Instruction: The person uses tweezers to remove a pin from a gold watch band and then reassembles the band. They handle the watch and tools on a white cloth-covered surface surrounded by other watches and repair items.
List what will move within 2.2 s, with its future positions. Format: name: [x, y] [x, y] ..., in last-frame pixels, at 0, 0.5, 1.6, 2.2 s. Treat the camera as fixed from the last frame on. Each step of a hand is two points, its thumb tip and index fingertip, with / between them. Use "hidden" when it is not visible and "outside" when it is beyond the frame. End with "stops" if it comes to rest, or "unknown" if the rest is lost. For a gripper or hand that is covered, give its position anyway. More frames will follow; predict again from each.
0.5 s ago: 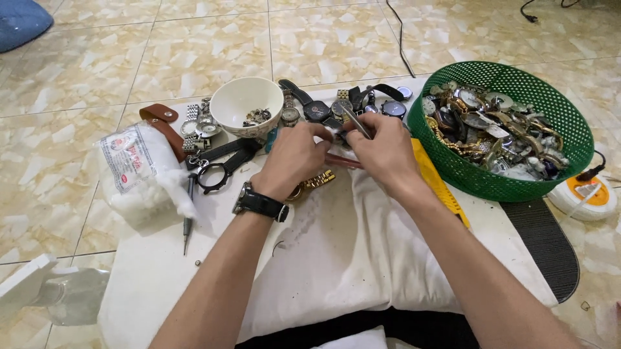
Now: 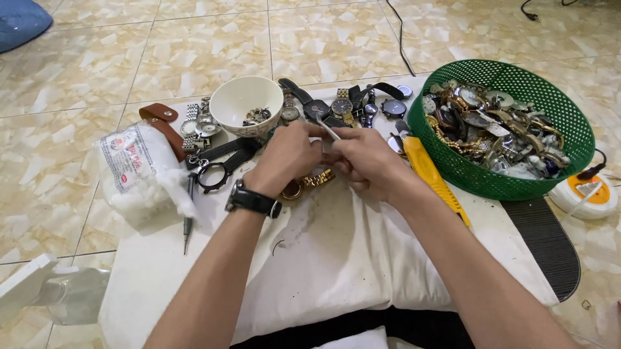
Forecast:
metal tweezers: [329, 131] [342, 128] [342, 144] [339, 142]
left hand: [316, 145]/[328, 139] [313, 150]/[321, 138] [319, 147]/[310, 145] [298, 140]/[309, 135]
right hand: [334, 154]/[328, 130] [344, 148]/[344, 122] [338, 159]/[330, 154] [337, 154]/[336, 148]

